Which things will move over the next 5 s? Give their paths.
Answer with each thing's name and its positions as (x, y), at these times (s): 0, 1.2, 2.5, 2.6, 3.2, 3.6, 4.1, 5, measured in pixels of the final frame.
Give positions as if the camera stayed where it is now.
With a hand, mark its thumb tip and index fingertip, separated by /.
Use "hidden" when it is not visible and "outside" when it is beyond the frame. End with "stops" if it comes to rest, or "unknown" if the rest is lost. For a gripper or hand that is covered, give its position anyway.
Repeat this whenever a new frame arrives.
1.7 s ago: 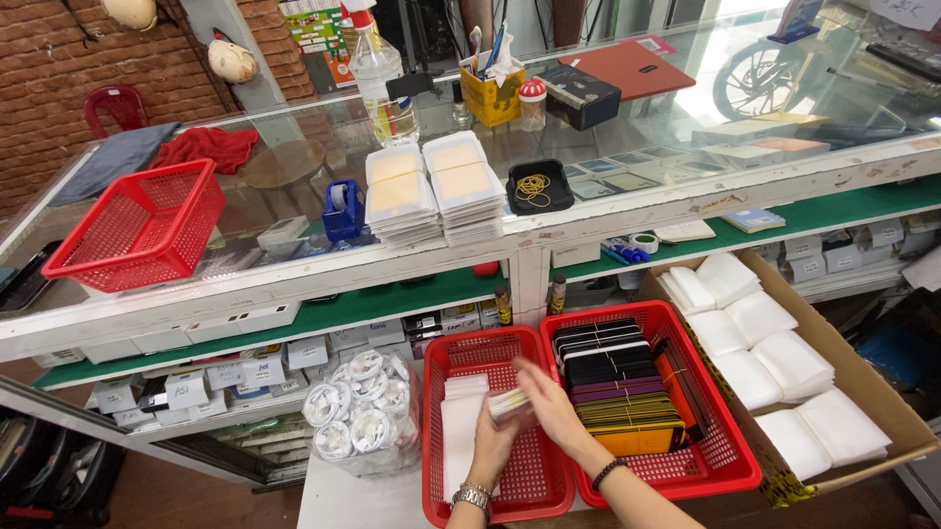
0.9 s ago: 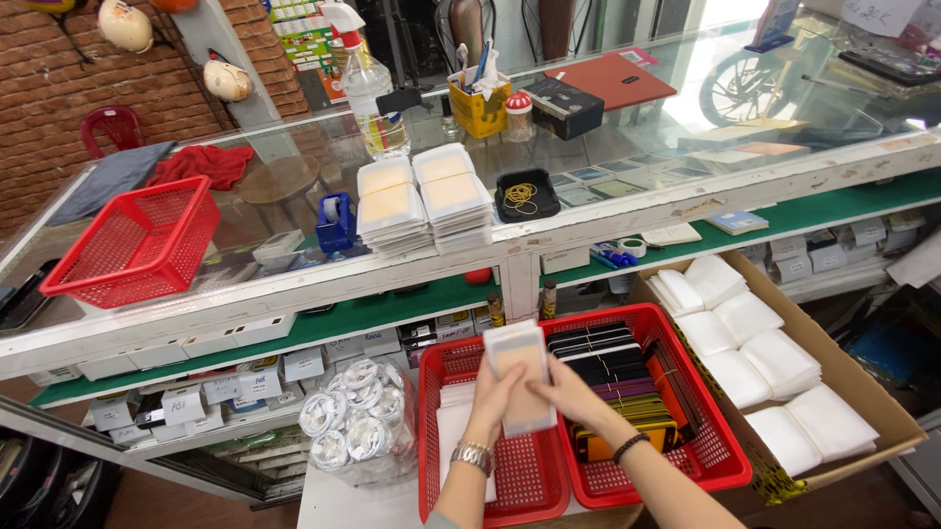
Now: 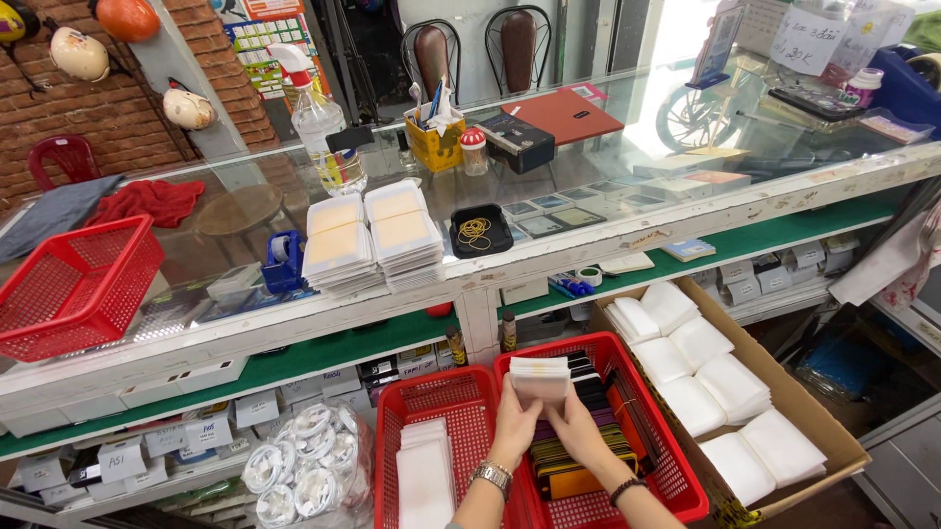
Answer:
stack of screen protectors in white sleeves: (540, 382) (471, 396) (492, 402) (476, 386) (495, 316) (443, 218) (400, 208) (396, 204)
yellow rubber band: hidden (482, 236) (481, 387) (477, 379) (495, 314) (443, 211) (399, 201) (395, 198)
left hand: (541, 398)/(523, 368) (457, 385)/(468, 376) (499, 380)/(497, 389) (478, 372)/(482, 372) (481, 356)/(481, 339) (431, 257)/(417, 237) (399, 244)/(385, 219) (548, 442)/(558, 436)
right hand: (545, 404)/(547, 374) (485, 241)/(492, 240) (478, 381)/(471, 384) (493, 362)/(488, 374) (510, 331)/(508, 310) (466, 247)/(473, 222) (426, 234)/(434, 199) (566, 439)/(566, 434)

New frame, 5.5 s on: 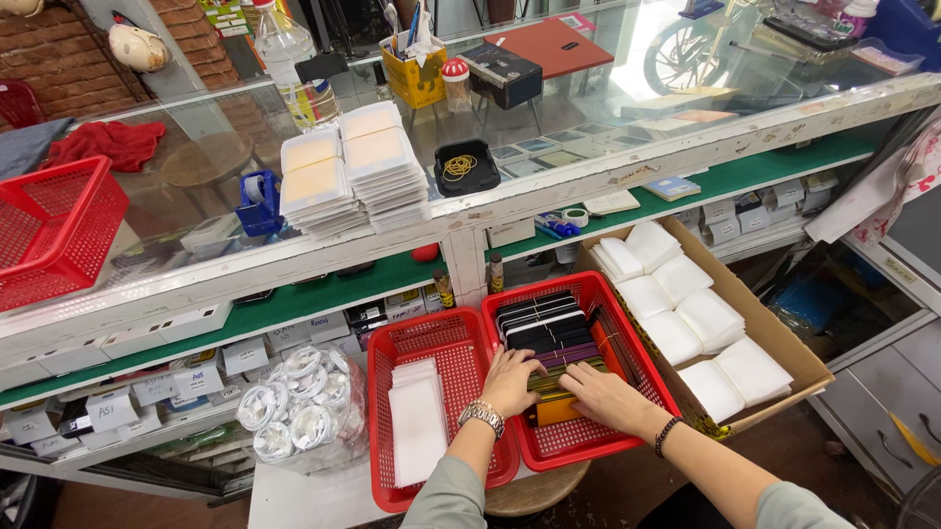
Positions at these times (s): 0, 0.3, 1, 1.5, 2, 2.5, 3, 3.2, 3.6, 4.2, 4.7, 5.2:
bundle of yellow screen protectors: (562, 404) (559, 409) (564, 405) (518, 321) (482, 351) (475, 369) (461, 366) (454, 357) (460, 353) (535, 323) (530, 338) (523, 347)
yellow rubber band: hidden hidden hidden (522, 324) (484, 340) (483, 347) (504, 254) (482, 181) (466, 169) hidden hidden hidden
yellow screen protector with black border: hidden hidden hidden hidden hidden hidden hidden hidden hidden hidden (540, 328) (500, 320)
translucent white sleeve: hidden hidden hidden hidden hidden hidden hidden hidden hidden (420, 415) (426, 420) (452, 409)
left hand: (538, 396)/(545, 374) (533, 381)/(546, 373) (540, 393)/(538, 375) (472, 320)/(500, 311) (471, 320)/(507, 330) (471, 335)/(505, 360) (458, 342)/(497, 355) (453, 335)/(495, 348) (465, 338)/(501, 356) (468, 327)/(481, 330) (430, 402)/(414, 378) (439, 374)/(429, 367)
right hand: (577, 407)/(566, 385) (580, 412)/(573, 393) (583, 426)/(574, 403) (530, 315)/(523, 306) (480, 357)/(489, 349) (487, 359)/(491, 361) (511, 255)/(511, 250) (483, 192)/(486, 183) (463, 238)/(456, 226) (542, 320)/(545, 317) (548, 330)/(561, 316) (508, 323)/(502, 315)

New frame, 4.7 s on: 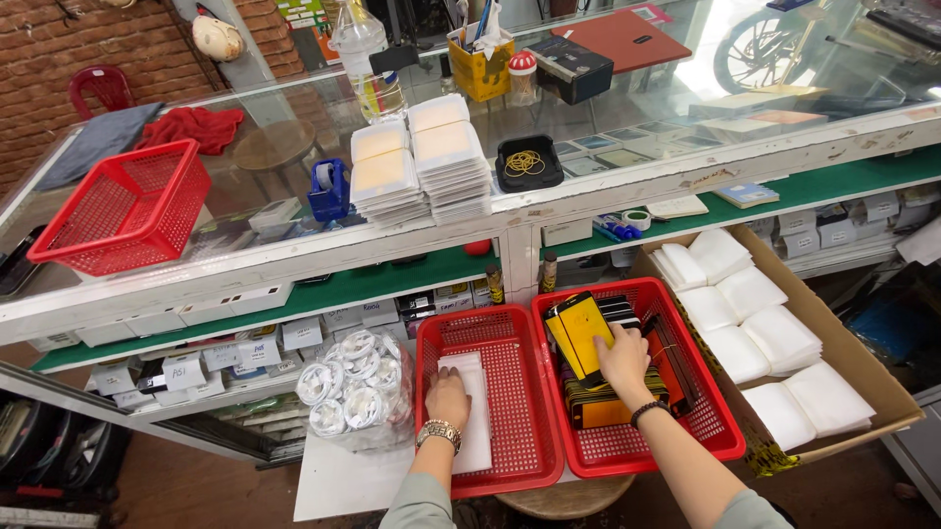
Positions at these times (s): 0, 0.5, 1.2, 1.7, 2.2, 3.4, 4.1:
bundle of yellow screen protectors: (582, 341) (573, 358) stops
yellow screen protector with black border: (584, 331) (541, 320) (540, 277) (527, 289) (521, 299) (511, 406) (511, 406)
translucent white sleeve: (465, 411) (491, 403) (497, 369) (499, 374) (497, 386) (510, 409) (510, 409)
yellow screen protector with black border: hidden hidden hidden hidden (585, 347) (586, 345) (552, 309)
left hand: (468, 394)/(454, 369) (479, 368)/(470, 360) (516, 350)/(511, 343) (503, 341)/(505, 341) (497, 337)/(503, 339) (470, 371)/(461, 347) (477, 390)/(468, 384)
right hand: (594, 334)/(608, 321) (553, 323)/(547, 314) (543, 293)/(542, 273) (532, 302)/(529, 279) (529, 313)/(523, 291) (589, 351)/(614, 332) (561, 312)/(556, 309)

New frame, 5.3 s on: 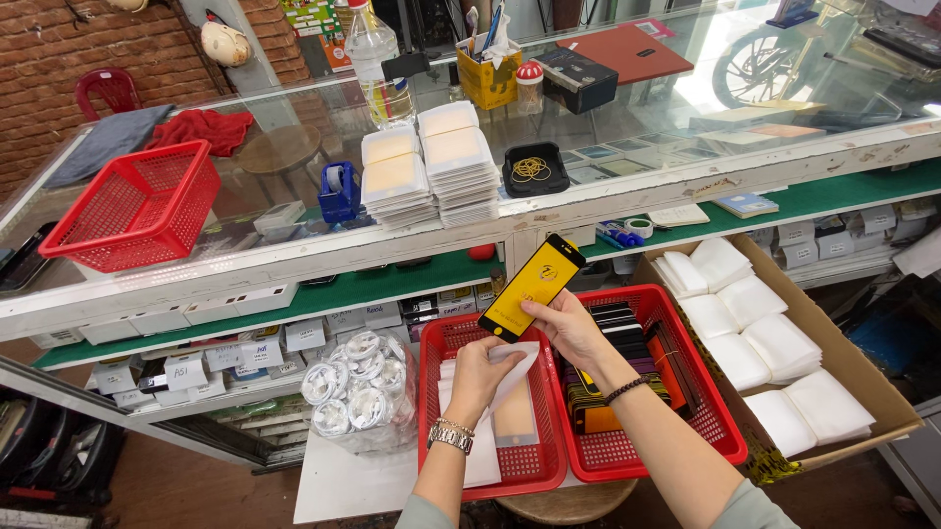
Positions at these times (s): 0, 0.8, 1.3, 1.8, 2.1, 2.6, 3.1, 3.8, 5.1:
yellow screen protector with black border: (532, 288) (535, 290) (531, 299) (512, 337) (509, 381) (511, 404) stops
translucent white sleeve: (506, 375) (501, 376) (505, 383) (498, 389) (509, 384) (511, 407) stops
yellow screen protector with black border: hidden hidden hidden (589, 349) (589, 349) (581, 341) (606, 334) (543, 278) (536, 284)
translucent white sleeve: hidden hidden hidden hidden hidden (471, 424) (489, 399) (518, 364) (504, 382)
left hand: (524, 355)/(514, 347) (523, 357)/(514, 351) (514, 348)/(512, 345) (510, 345)/(512, 343) (486, 328)/(480, 324) (461, 409)/(461, 391) (467, 364)/(463, 361) (513, 347)/(508, 345) (511, 342)/(513, 342)
right hand: (529, 302)/(523, 287) (533, 302)/(524, 290) (531, 309)/(523, 299) (527, 280)/(519, 271) (519, 352)/(516, 313) (570, 347)/(588, 317) (600, 327)/(614, 323) (550, 285)/(548, 259) (542, 290)/(539, 272)

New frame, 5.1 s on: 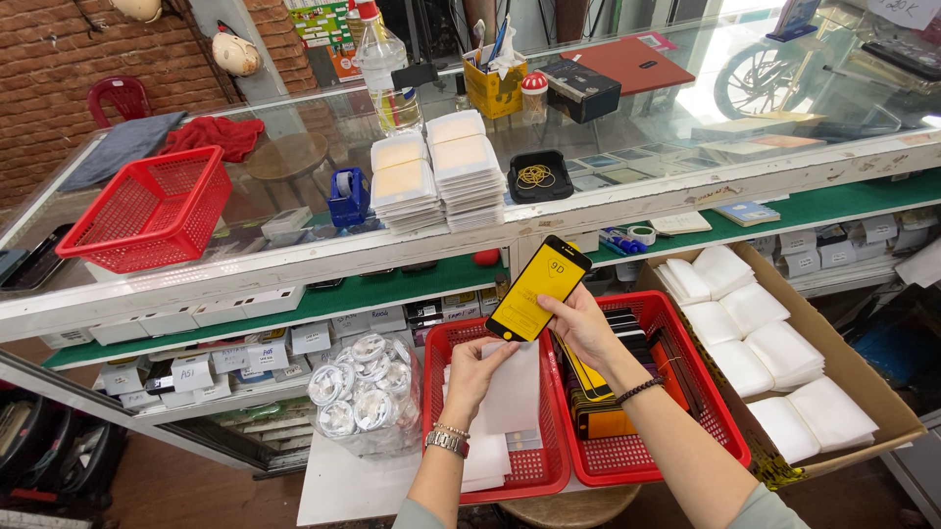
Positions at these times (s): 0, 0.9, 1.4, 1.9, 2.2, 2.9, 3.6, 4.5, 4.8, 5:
yellow screen protector with black border: (540, 289) (538, 294) (517, 371) (518, 403) (518, 403) (518, 403) (518, 403) hidden hidden hidden
translucent white sleeve: (507, 386) (504, 388) (516, 382) (518, 406) (518, 406) (518, 406) (518, 406) hidden hidden hidden
yellow screen protector with black border: hidden (593, 357) (593, 357) (593, 357) (590, 352) (598, 327) (552, 277) (499, 378) (510, 391) (513, 410)
translucent white sleeve: hidden hidden hidden (474, 433) (477, 427) (492, 384) (509, 353) (499, 379) (510, 392) (512, 410)
left hand: (515, 347)/(516, 347) (506, 343)/(514, 342) (506, 330)/(512, 330) (475, 419)/(464, 393) (470, 416)/(465, 389) (490, 353)/(491, 352) (519, 350)/(517, 343) (493, 335)/(498, 336) (473, 420)/(465, 400) (469, 424)/(465, 394)
right hand: (545, 295)/(542, 277) (544, 298)/(541, 275) (527, 306)/(522, 306) (532, 358)/(535, 322) (581, 363)/(617, 334) (597, 328)/(611, 309) (563, 288)/(559, 267) (519, 349)/(505, 322) (523, 355)/(523, 317) (565, 352)/(582, 317)

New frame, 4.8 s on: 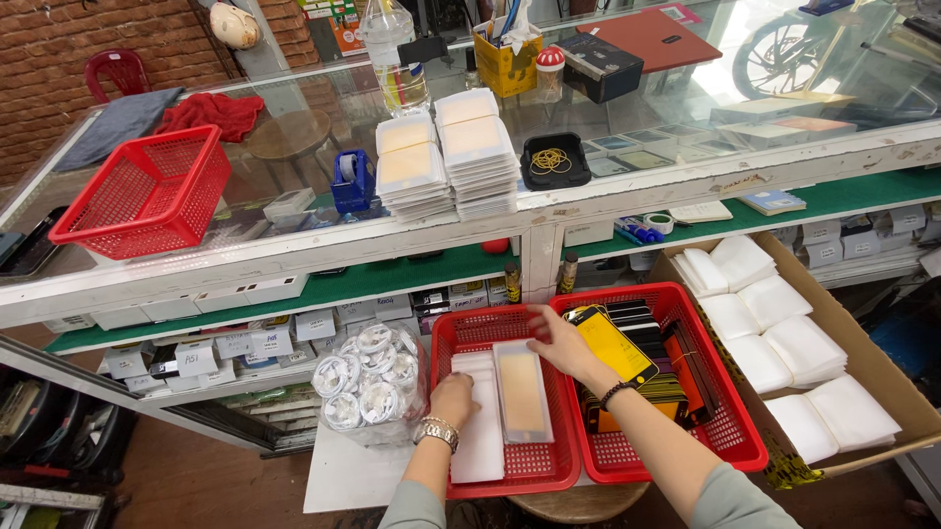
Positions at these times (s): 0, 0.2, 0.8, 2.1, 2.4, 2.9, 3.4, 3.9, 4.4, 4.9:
yellow screen protector with black border: (522, 391) (525, 411) (525, 411) (525, 411) (525, 411) (525, 411) hidden hidden hidden hidden
translucent white sleeve: (522, 392) (525, 414) (525, 414) (525, 414) (525, 414) (525, 414) hidden hidden hidden hidden
yellow screen protector with black border: (613, 345) (599, 341) (607, 335) (552, 291) (538, 296) (531, 316) (518, 380) (516, 388) stops
translucent white sleeve: (475, 419) (475, 419) (477, 414) (524, 382) (521, 392) (516, 382) (518, 381) (516, 391) stops
yellow screen protector with black border: hidden hidden hidden hidden (603, 357) (603, 357) (603, 357) (602, 349) (608, 316) (542, 313)
translucent white sleeve: hidden hidden hidden hidden hidden hidden hidden (474, 417) (481, 415) (515, 345)
left hand: (479, 407)/(470, 387) (474, 411)/(470, 381) (468, 394)/(468, 371) (528, 344)/(527, 336) (522, 340)/(524, 335) (524, 335)/(527, 337) (518, 321)/(520, 325) (486, 390)/(474, 370) (468, 373)/(467, 378) (492, 326)/(498, 326)
right hand: (530, 344)/(531, 305) (572, 341)/(591, 306) (599, 334)/(613, 322) (553, 295)/(552, 279) (539, 300)/(537, 285) (531, 314)/(529, 292) (539, 326)/(530, 315) (594, 361)/(627, 334) (602, 320)/(599, 314) (539, 321)/(531, 306)

